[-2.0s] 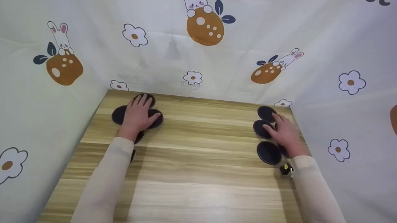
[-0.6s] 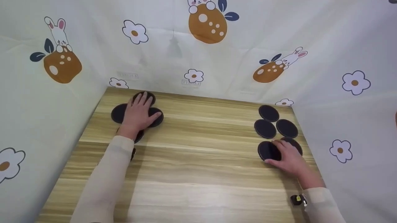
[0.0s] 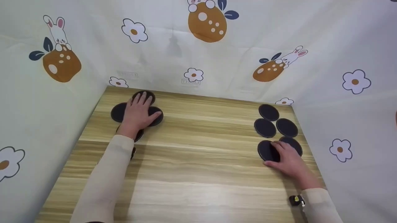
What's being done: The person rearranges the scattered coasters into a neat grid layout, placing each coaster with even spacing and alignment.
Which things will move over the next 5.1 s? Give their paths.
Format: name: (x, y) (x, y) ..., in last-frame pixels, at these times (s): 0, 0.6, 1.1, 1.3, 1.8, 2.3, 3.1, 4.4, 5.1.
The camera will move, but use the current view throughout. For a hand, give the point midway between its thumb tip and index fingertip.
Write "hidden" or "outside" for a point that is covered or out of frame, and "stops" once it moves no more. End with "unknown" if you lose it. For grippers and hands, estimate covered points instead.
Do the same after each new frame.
round black coaster: (269, 151) (269, 151) (267, 149) (264, 146) (250, 132) (232, 123) (212, 108) (195, 104) (190, 102)
right hand: (265, 154) (266, 154) (264, 151) (261, 147) (247, 135) (229, 125) (210, 111) (192, 107) (188, 104)

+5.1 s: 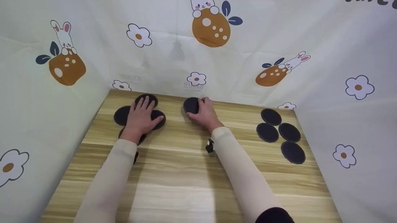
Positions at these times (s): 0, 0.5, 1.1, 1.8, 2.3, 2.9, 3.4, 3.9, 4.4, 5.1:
right hand: (190, 108) (187, 108) (185, 109) (185, 112) (186, 110) (208, 116) (231, 122) (241, 124) (244, 126) (245, 128)

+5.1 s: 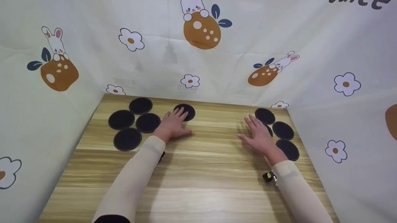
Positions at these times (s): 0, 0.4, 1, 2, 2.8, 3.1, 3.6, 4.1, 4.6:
round black coaster: (266, 130) (266, 130) (266, 130) (260, 130) (260, 130) (260, 130) (260, 130) (254, 127) (248, 124)
right hand: (240, 128) (239, 129) (251, 128) (257, 130) (256, 131) (257, 131) (257, 132) (252, 130) (244, 127)

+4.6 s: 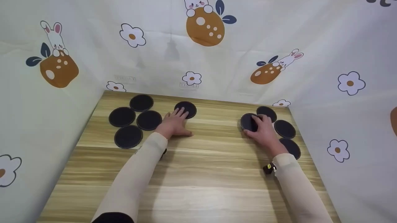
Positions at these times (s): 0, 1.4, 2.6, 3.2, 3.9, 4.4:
round black coaster: (251, 123) (225, 113) (208, 109) (207, 107) (207, 110) (206, 111)
right hand: (246, 125) (220, 115) (203, 112) (202, 109) (201, 112) (201, 113)

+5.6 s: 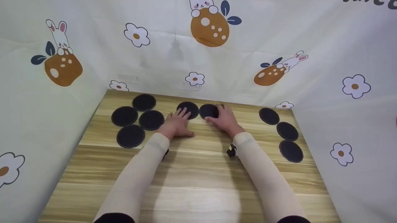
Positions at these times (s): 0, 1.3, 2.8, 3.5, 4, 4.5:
right hand: (208, 113) (259, 132) (288, 153) stops

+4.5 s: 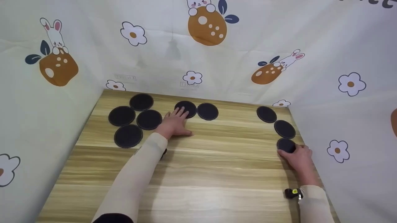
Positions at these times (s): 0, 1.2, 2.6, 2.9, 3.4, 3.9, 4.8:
round black coaster: (287, 147) (272, 138) (243, 125) (239, 121) (235, 115) (233, 110) (231, 108)
right hand: (285, 152) (270, 141) (241, 127) (236, 123) (232, 117) (231, 112) (229, 110)

